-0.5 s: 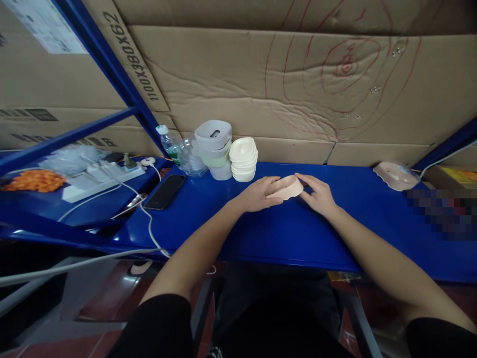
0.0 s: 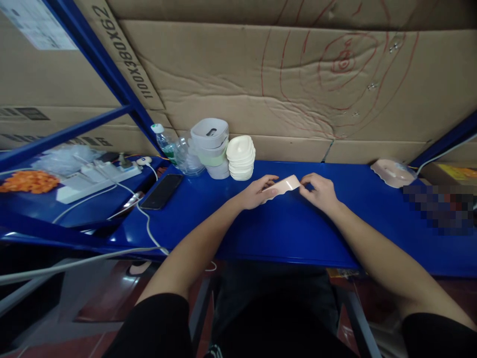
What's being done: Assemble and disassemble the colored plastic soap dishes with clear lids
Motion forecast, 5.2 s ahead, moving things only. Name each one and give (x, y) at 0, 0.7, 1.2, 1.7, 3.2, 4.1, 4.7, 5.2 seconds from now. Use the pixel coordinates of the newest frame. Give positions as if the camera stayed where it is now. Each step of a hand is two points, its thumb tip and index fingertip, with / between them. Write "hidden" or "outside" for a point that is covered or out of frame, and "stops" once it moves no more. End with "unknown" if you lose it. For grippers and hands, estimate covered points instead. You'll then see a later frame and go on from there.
pink slotted soap tray: (279, 187) (264, 165) (205, 123) (214, 122) (208, 125) stops
cream soap dish base: (291, 184) (287, 202) (286, 202) (285, 206) (293, 183) (240, 148) (241, 148) (241, 142)
pink slotted soap tray: (393, 174) (393, 174) (393, 174) (393, 174) (393, 174) (393, 174) (383, 167) (322, 182)
clear lid with round sticker: (394, 170) (394, 170) (394, 170) (394, 170) (394, 170) (394, 170) (385, 164) (324, 179)
left hand: (279, 190)/(280, 179) (258, 166)/(264, 166) (217, 138)/(191, 114) (233, 124)/(209, 115) (286, 204)/(284, 197) (242, 159)/(242, 153) (248, 165)/(244, 155) (277, 197)/(278, 184)
right hand: (301, 184)/(300, 187) (301, 188)/(298, 184) (300, 187)/(295, 186) (298, 190)/(293, 190) (310, 176)/(307, 174) (354, 171)/(371, 167) (362, 169)/(385, 166) (318, 184)/(317, 173)

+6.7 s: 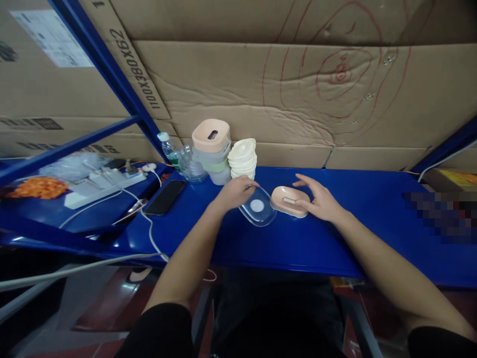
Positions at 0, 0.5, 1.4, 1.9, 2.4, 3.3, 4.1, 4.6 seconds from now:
pink slotted soap tray: (290, 201) (289, 198) (280, 201) (300, 184) (296, 188) (274, 202) stops
cream soap dish base: hidden hidden (281, 217) (280, 211) (254, 204) (227, 199) stops
clear lid with round sticker: (256, 205) (218, 203) (197, 201) stops
left hand: (254, 186)/(259, 187) (223, 190)/(213, 189) (267, 220)/(272, 182) (276, 224)/(275, 182) (249, 219)/(251, 197) (274, 220)/(274, 192) (272, 219)/(271, 194) (270, 224)/(271, 191)
right hand: (294, 202)/(293, 176) (293, 217)/(287, 184) (285, 213)/(281, 188) (317, 170)/(311, 181) (312, 190)/(309, 186) (297, 203)/(288, 189) (297, 201)/(293, 191) (297, 201)/(293, 191)

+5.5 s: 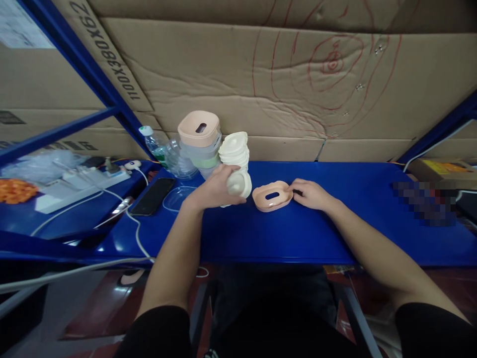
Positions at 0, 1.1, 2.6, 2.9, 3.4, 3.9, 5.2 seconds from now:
pink slotted soap tray: (272, 196) (266, 209) (285, 206) (283, 211) (281, 205) (278, 201) (273, 198)
cream soap dish base: (238, 185) (294, 191) (289, 227) (289, 227) (286, 222) (281, 216) hidden
clear lid with round sticker: (177, 199) (177, 199) (177, 199) (177, 199) (177, 199) (177, 199) (212, 203)
left hand: (244, 202)/(240, 169) (267, 222)/(268, 196) (274, 228)/(278, 180) (276, 231)/(281, 198) (275, 228)/(278, 190) (273, 225)/(276, 191) (233, 204)/(237, 197)
right hand: (292, 196)/(282, 193) (304, 185)/(305, 183) (304, 213)/(297, 202) (302, 223)/(295, 209) (298, 223)/(284, 190) (289, 217)/(279, 185) (284, 214)/(278, 185)

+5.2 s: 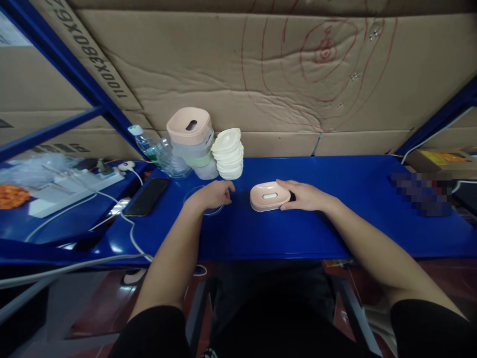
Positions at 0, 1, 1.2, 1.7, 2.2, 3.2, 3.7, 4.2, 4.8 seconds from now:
pink slotted soap tray: (269, 195) (269, 197) (269, 197) (269, 196) (269, 193) (325, 163) (365, 160) (373, 164) (373, 164)
clear lid with round sticker: (204, 202) (265, 184) (267, 187) (269, 191) (268, 190) (325, 160) (366, 157) (374, 160) (374, 160)
left hand: (229, 202)/(232, 194) (251, 176)/(248, 176) (261, 189)/(257, 178) (261, 211)/(264, 185) (260, 208)/(263, 182) (260, 203)/(259, 183) (260, 205)/(259, 185) (260, 205)/(260, 186) (243, 173)/(235, 155)
right hand: (280, 210)/(274, 181) (276, 203)/(273, 170) (279, 202)/(275, 174) (282, 206)/(277, 178) (282, 205)/(275, 178) (323, 169)/(329, 160) (355, 161)/(370, 157) (343, 164)/(351, 158) (308, 167)/(305, 164)

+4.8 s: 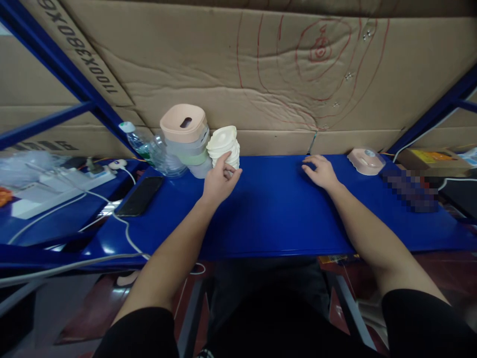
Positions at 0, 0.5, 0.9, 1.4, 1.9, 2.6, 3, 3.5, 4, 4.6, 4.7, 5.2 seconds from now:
pink slotted soap tray: (184, 122) (184, 122) (184, 122) (184, 122) (184, 122) (185, 123) (187, 107) (274, 188) stops
cream soap dish base: (223, 137) (222, 140) (226, 138) (272, 171) (269, 187) (271, 195) (271, 195) (271, 195) (271, 195) hidden hidden hidden
clear lid with round sticker: (168, 156) (168, 156) (168, 156) (168, 156) (168, 156) (168, 156) (168, 156) (168, 156) (168, 156) (168, 156) (157, 152) (160, 151)
left hand: (239, 171)/(231, 153) (221, 156)/(219, 150) (225, 157)/(222, 152) (253, 176)/(254, 173) (250, 180)/(250, 175) (199, 141)/(173, 121) (208, 143)/(182, 124) (263, 203)/(265, 184) (263, 210)/(263, 187) (161, 151)/(140, 139) (167, 152)/(145, 141) (171, 151)/(158, 142)
right hand: (303, 165)/(301, 162) (301, 167)/(298, 166) (302, 164)/(302, 160) (286, 176)/(286, 166) (283, 181)/(293, 187) (285, 179)/(284, 182) (286, 178)/(283, 178) (288, 175)/(282, 172) (281, 189)/(277, 182) (283, 184)/(281, 179) stops

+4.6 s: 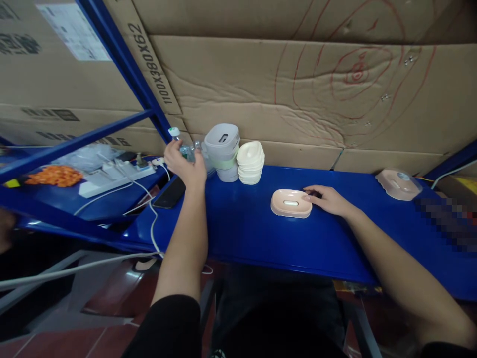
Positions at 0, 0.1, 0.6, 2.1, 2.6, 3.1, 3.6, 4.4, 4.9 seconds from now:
clear lid with round sticker: (197, 155) (195, 155) (197, 154) (199, 152) (197, 147) (167, 134) (275, 181) (299, 189) (292, 197)
left hand: (198, 154)/(184, 142) (202, 155)/(187, 144) (205, 155)/(196, 146) (208, 150)/(203, 148) (194, 138)/(194, 137) (127, 142)/(142, 131) (247, 175)/(257, 165) (289, 203)/(290, 177) (282, 211)/(283, 185)
right hand: (304, 197)/(302, 192) (304, 197)/(302, 192) (304, 198)/(302, 192) (304, 197)/(302, 192) (304, 197)/(302, 192) (305, 196)/(302, 189) (314, 209)/(308, 170) (306, 207)/(304, 179) (298, 215)/(297, 186)

